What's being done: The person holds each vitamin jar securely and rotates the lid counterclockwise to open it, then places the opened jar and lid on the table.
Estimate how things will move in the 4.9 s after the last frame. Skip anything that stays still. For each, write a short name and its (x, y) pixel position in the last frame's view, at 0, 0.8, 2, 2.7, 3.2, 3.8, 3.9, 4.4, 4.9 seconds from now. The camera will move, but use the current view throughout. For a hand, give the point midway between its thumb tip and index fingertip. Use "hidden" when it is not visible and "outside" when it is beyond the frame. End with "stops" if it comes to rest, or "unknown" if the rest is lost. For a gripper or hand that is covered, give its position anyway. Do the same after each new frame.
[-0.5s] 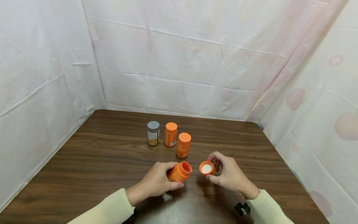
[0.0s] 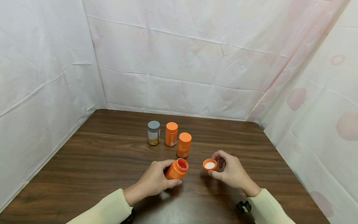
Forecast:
open orange vitamin jar: (177, 170) (172, 168) (168, 166) (161, 162) (156, 160) (150, 155) (148, 154) (141, 150) (136, 147)
orange lid with white liner: (210, 165) (217, 161) stops
left hand: (181, 175) (176, 172) (171, 170) (164, 166) (159, 163) (152, 157) (151, 156) (143, 151) (137, 148)
right hand: (210, 168) (219, 164) (221, 165) (214, 161) (209, 162) (204, 170) (203, 170) (200, 175) (199, 176)

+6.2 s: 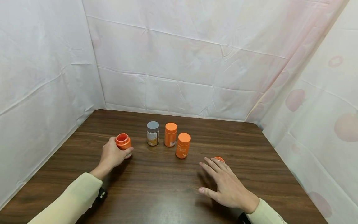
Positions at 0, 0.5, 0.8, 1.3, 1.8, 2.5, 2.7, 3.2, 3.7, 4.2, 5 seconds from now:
left hand: (123, 146) (125, 137) (127, 132) (140, 129) (148, 131) stops

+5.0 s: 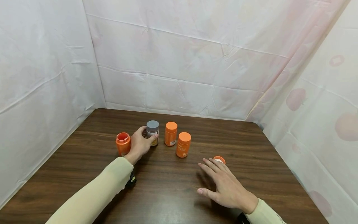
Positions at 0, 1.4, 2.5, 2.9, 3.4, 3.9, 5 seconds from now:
gray-lidded vitamin jar: (153, 134) (158, 143) (162, 152) (164, 155) (169, 160) (172, 164) (178, 171)
left hand: (150, 131) (157, 140) (162, 150) (164, 154) (169, 160) (174, 164) (180, 174)
right hand: (198, 178) (197, 177) (196, 173) (195, 173) (195, 173) (194, 173) (190, 171)

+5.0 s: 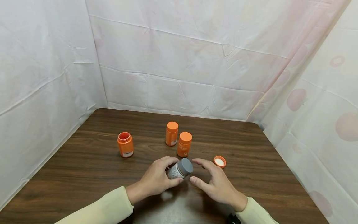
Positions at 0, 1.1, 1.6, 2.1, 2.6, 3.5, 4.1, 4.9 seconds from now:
left hand: (181, 173) (183, 178) stops

